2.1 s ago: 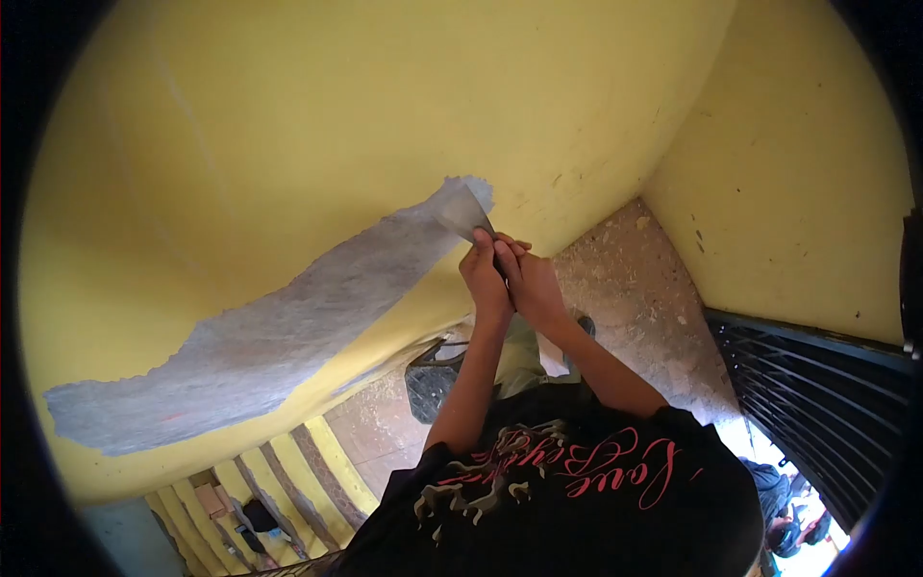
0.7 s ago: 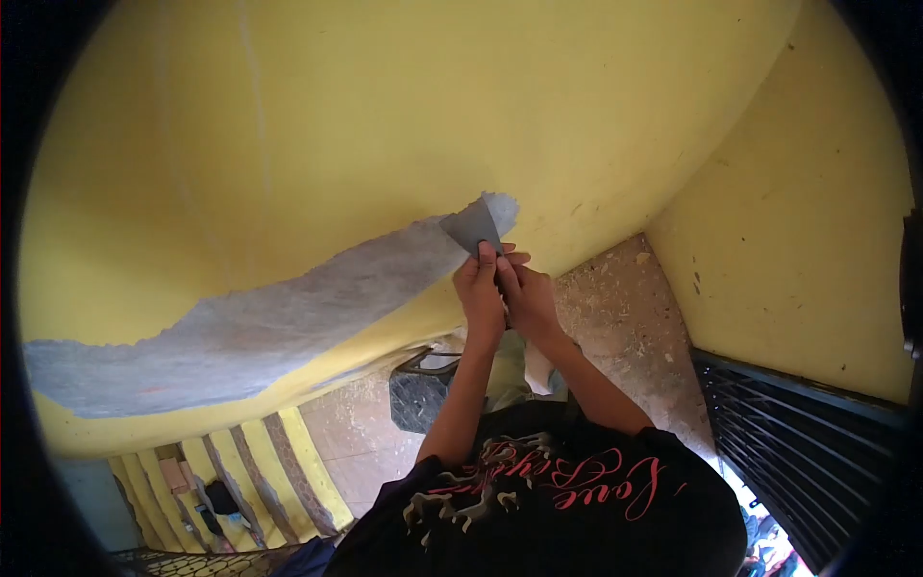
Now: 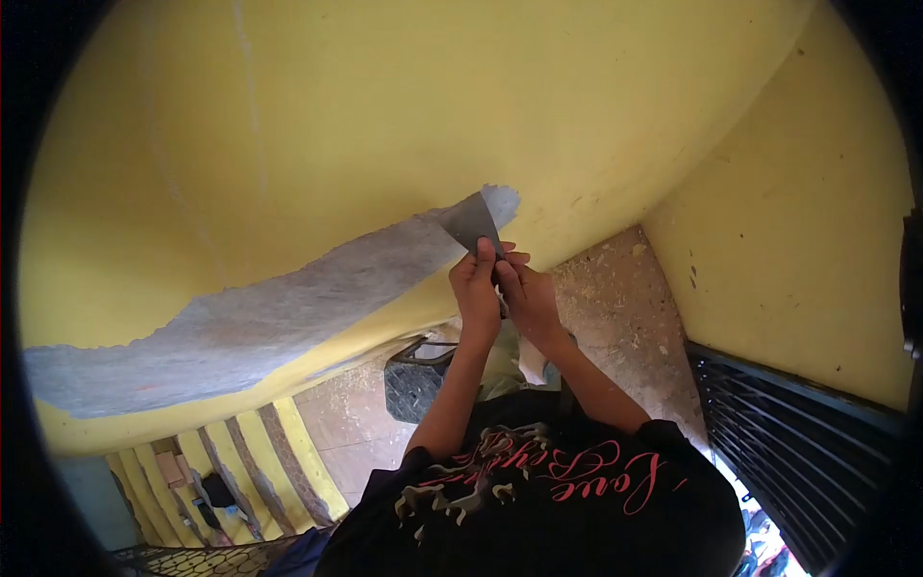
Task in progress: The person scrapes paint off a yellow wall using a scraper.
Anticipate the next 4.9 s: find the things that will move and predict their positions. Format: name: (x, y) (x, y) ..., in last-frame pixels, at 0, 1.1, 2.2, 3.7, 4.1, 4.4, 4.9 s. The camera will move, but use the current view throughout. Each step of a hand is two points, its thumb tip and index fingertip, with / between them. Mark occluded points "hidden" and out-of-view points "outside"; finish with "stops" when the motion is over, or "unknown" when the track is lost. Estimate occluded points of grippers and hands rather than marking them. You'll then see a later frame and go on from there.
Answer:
metal paint scraper with wooden handle: (482, 237) (492, 225) stops
left hand: (482, 241)/(508, 251) (494, 226)/(519, 238) (494, 229)/(515, 244) (497, 222)/(521, 238) stops
right hand: (500, 263)/(497, 274) (513, 250)/(507, 263) (508, 254)/(496, 264) (517, 240)/(509, 263) stops

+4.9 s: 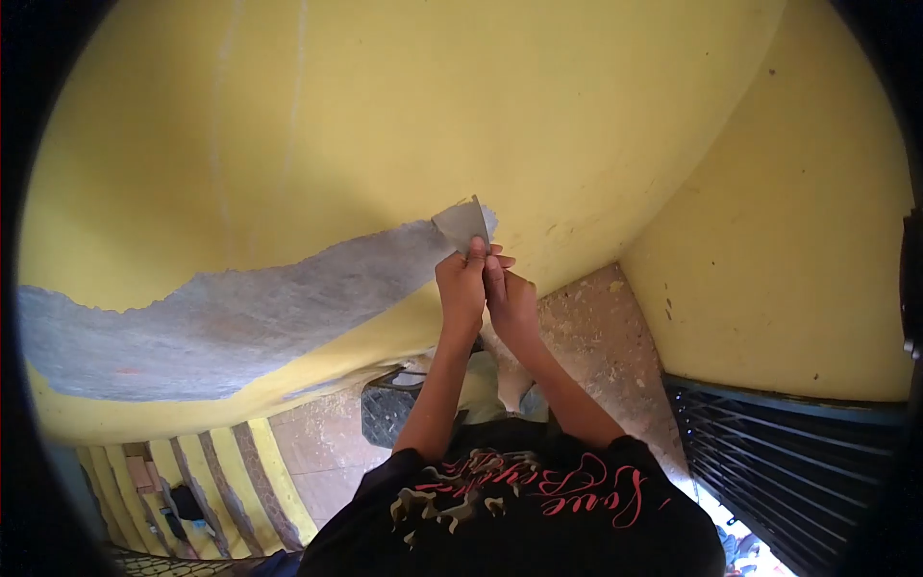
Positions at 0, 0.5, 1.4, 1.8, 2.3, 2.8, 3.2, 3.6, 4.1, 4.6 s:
right hand: (491, 261)/(483, 285) (489, 266)/(484, 273) (482, 265)/(475, 278) (482, 261)/(471, 276) (478, 265)/(469, 280) (478, 264)/(466, 282) (477, 262)/(474, 270) (482, 267)/(471, 279) (486, 257)/(480, 268) (485, 257)/(473, 265)

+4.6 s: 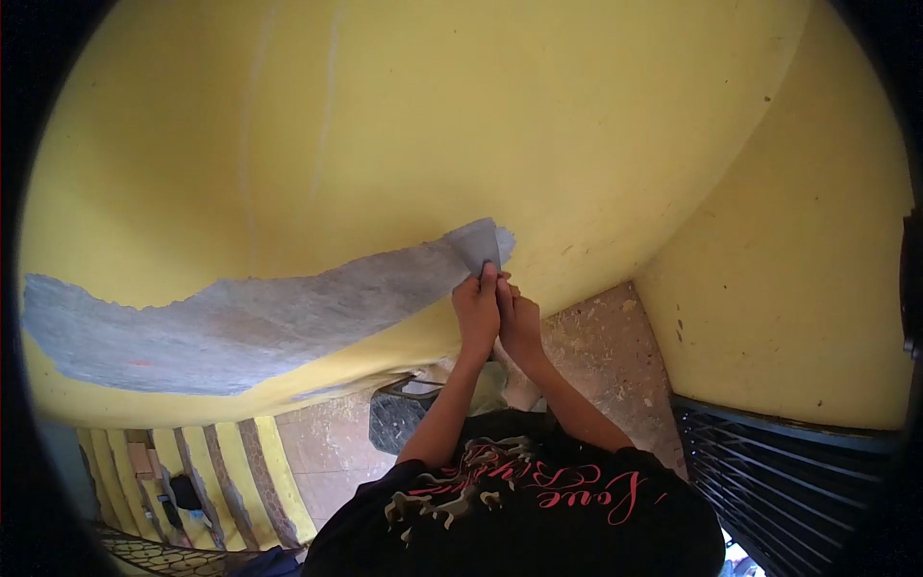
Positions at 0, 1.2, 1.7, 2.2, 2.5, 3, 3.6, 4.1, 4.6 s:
left hand: (486, 255)/(499, 271) (488, 256)/(501, 273) (487, 252)/(504, 271) (488, 258)/(507, 276) (487, 258)/(505, 275) (490, 259)/(507, 276) (489, 260)/(508, 274) (492, 261)/(519, 282) (494, 264)/(517, 289)

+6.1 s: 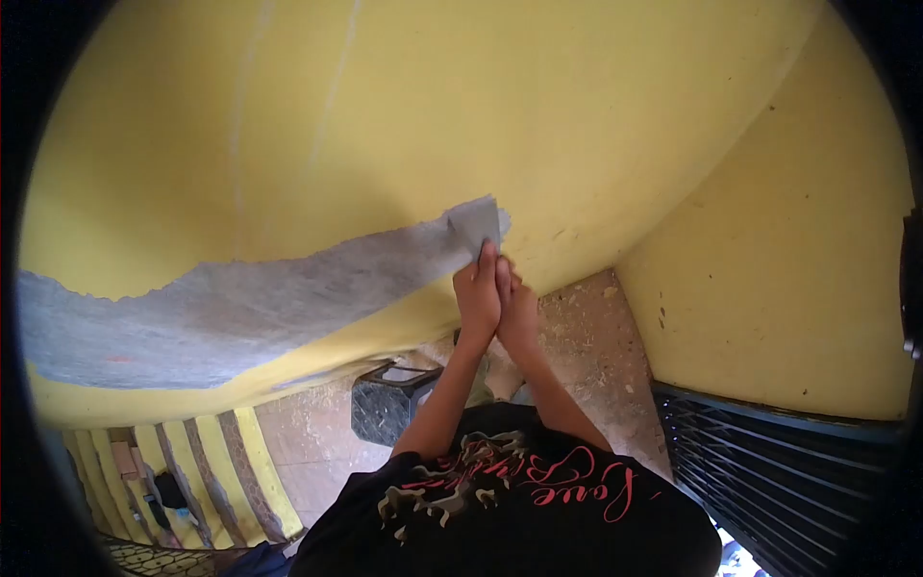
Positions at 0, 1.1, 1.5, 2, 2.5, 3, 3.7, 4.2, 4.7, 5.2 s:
metal paint scraper with wooden handle: (485, 239) (484, 233) (486, 237) (474, 196) (496, 280) (494, 256) (486, 242) stops
left hand: (487, 247)/(510, 276) (489, 236)/(511, 264) (489, 242)/(512, 263) (480, 211)/(505, 233) (500, 279)/(516, 292) (502, 264)/(516, 260) (489, 246)/(506, 251) stops
right hand: (502, 259)/(493, 276) (503, 256)/(491, 279) (499, 258)/(490, 278) (492, 230)/(481, 238) (507, 311)/(506, 306) (504, 308)/(513, 269) (489, 284)/(500, 250) stops

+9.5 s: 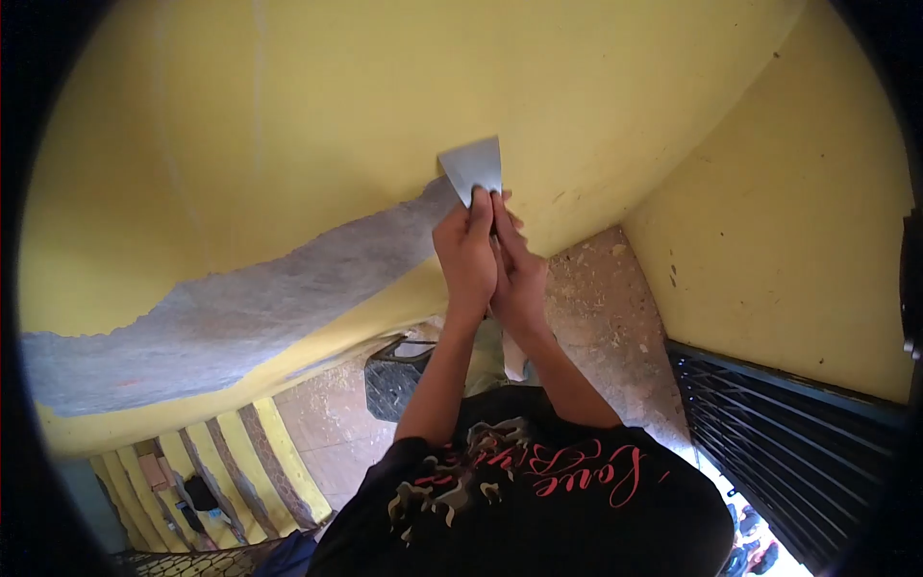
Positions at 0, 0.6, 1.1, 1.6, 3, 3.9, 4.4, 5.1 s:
metal paint scraper with wooden handle: (480, 186) (489, 223) (557, 279) (568, 305) (455, 246) (448, 225) (445, 227) (452, 226)
left hand: (480, 195)/(503, 204) (489, 221)/(510, 223) (558, 281)/(566, 286) (568, 301)/(580, 303) (443, 254)/(480, 257) (439, 224)/(474, 241) (433, 225)/(467, 241) (442, 231)/(475, 250)
right hand: (488, 245)/(497, 206) (507, 269)/(526, 230) (563, 328)/(566, 332) (596, 373)/(605, 370) (474, 274)/(468, 299) (469, 252)/(461, 240) (458, 248)/(455, 248) (469, 253)/(462, 263)

